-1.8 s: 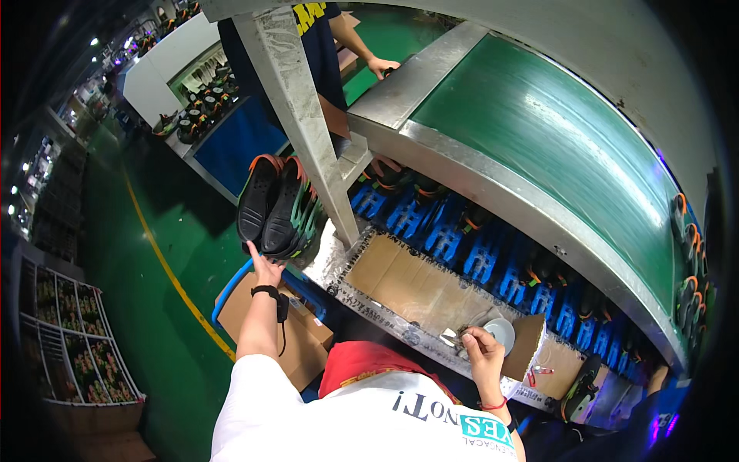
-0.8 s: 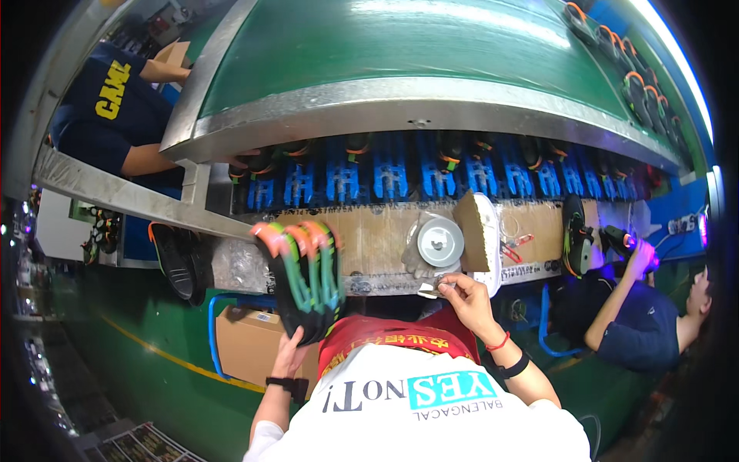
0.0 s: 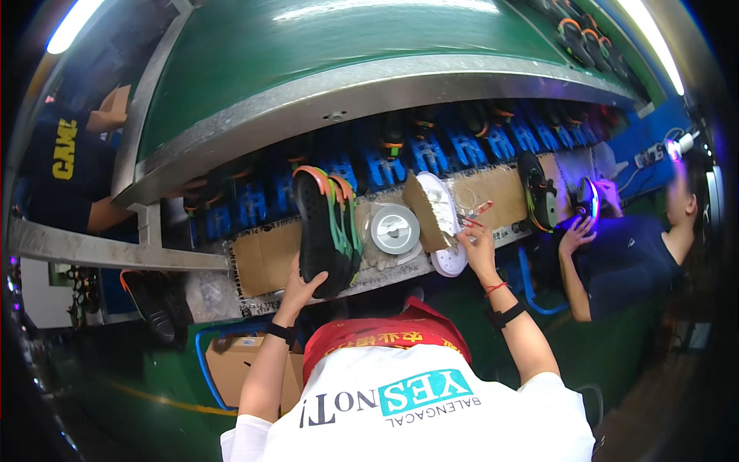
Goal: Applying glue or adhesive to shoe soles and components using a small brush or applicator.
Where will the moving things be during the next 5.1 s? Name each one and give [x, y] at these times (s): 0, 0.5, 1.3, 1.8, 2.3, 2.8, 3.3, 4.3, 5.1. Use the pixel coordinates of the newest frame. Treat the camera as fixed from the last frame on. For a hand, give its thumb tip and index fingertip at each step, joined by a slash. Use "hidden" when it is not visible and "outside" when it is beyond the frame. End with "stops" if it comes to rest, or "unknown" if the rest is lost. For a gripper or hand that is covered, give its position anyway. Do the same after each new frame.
stack of black soles with orange and green trim: [155, 303] [155, 303] [175, 309] [244, 301] [234, 261] hidden hidden hidden hidden
left hand: [325, 272]/[305, 250] [192, 340]/[206, 337] [211, 338]/[208, 334] [272, 348]/[264, 337] [246, 301]/[250, 295] [371, 218]/[370, 214] [448, 217]/[446, 213] [597, 308]/[597, 305] [618, 338]/[617, 337]
right hand: [461, 236]/[464, 234] [487, 231]/[491, 226] [484, 263]/[486, 257] [464, 304]/[464, 301] [437, 327]/[438, 325] [444, 340]/[442, 339] [476, 359]/[474, 360] [564, 393]/[560, 394] [617, 373]/[615, 373]

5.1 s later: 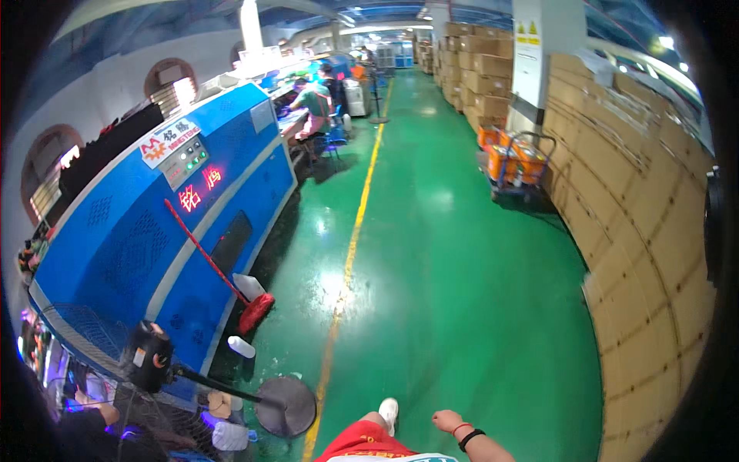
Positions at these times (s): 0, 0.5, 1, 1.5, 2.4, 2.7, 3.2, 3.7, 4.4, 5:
left hand: [306, 446]/[302, 448] [338, 301]/[339, 303] [351, 246]/[352, 249] [350, 198]/[351, 201] [353, 161]/[352, 165] [358, 162]/[356, 164] [359, 108]/[358, 110] [352, 129]/[353, 131] [338, 121]/[338, 124] [339, 122]/[338, 125]
right hand: [436, 421]/[435, 422] [454, 333]/[455, 336] [450, 257]/[453, 261] [422, 191]/[423, 194] [410, 141]/[410, 143] [403, 140]/[403, 141] [389, 125]/[391, 127] [388, 121]/[389, 122] [353, 109]/[353, 110] [356, 110]/[357, 111]

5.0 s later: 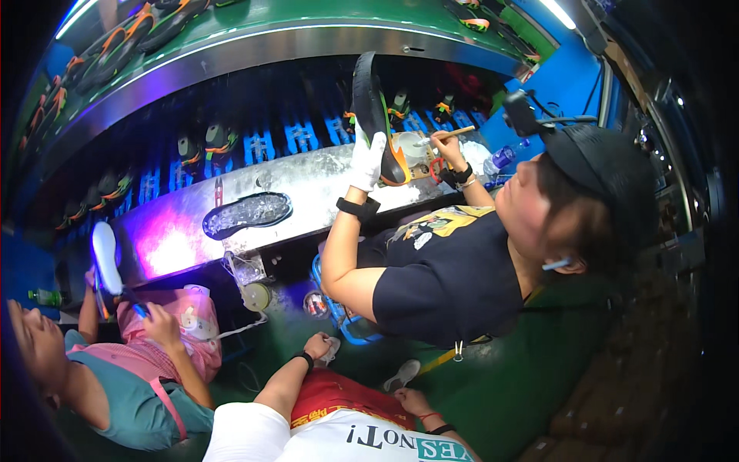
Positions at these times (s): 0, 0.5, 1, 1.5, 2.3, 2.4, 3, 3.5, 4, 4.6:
right hand: [395, 395]/[395, 393] [388, 380]/[386, 379] [396, 372]/[395, 371] [403, 386]/[403, 385] [401, 382]/[400, 381] [401, 383]/[400, 382] [398, 384]/[397, 383] [391, 384]/[390, 383] [395, 381]/[394, 385] [394, 374]/[394, 378]

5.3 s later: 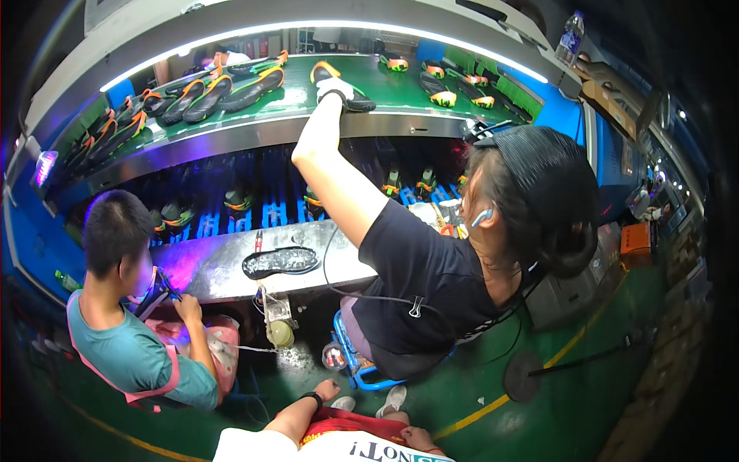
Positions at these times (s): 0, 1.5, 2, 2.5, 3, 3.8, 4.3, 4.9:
right hand: [401, 432]/[401, 433] [403, 438]/[402, 438] [404, 438]/[401, 439] [401, 437]/[398, 437] [400, 437]/[399, 438] [396, 443]/[394, 443] stops

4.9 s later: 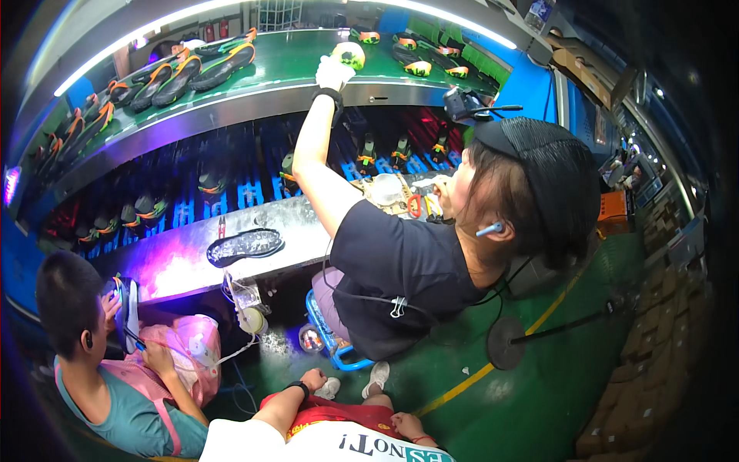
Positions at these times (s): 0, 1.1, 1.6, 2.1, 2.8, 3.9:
left hand: [327, 378]/[324, 376] [327, 379]/[325, 376] [323, 380]/[321, 378] [321, 380]/[319, 379] [317, 378]/[315, 375] [349, 381]/[340, 361]

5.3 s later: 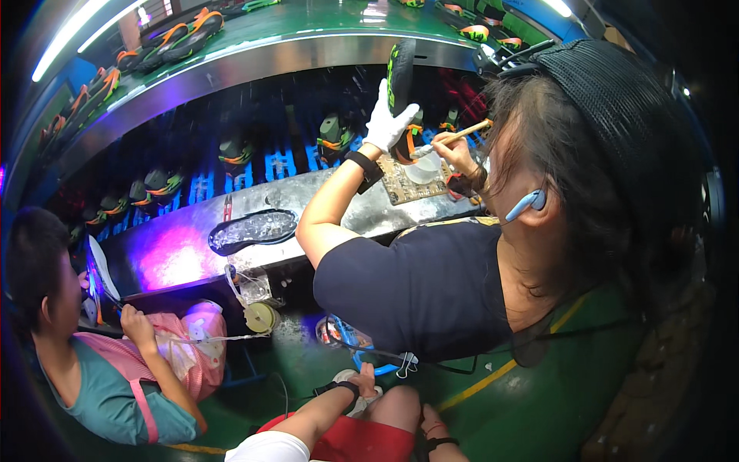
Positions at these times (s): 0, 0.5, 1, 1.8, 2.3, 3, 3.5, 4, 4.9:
left hand: [378, 394]/[371, 370] [380, 392]/[375, 369] [378, 393]/[376, 366] [373, 386]/[372, 368] [378, 388]/[372, 366] [379, 388]/[373, 367] [376, 383]/[371, 366] [258, 50]/[217, 46] [378, 382]/[378, 361]
right hand: [424, 406]/[416, 407] [425, 411]/[417, 410] [426, 408]/[418, 409] [423, 402]/[417, 405] [420, 390]/[422, 393] [418, 390]/[413, 398] [417, 383]/[413, 391] [390, 354]/[389, 361] [413, 391]/[412, 397]

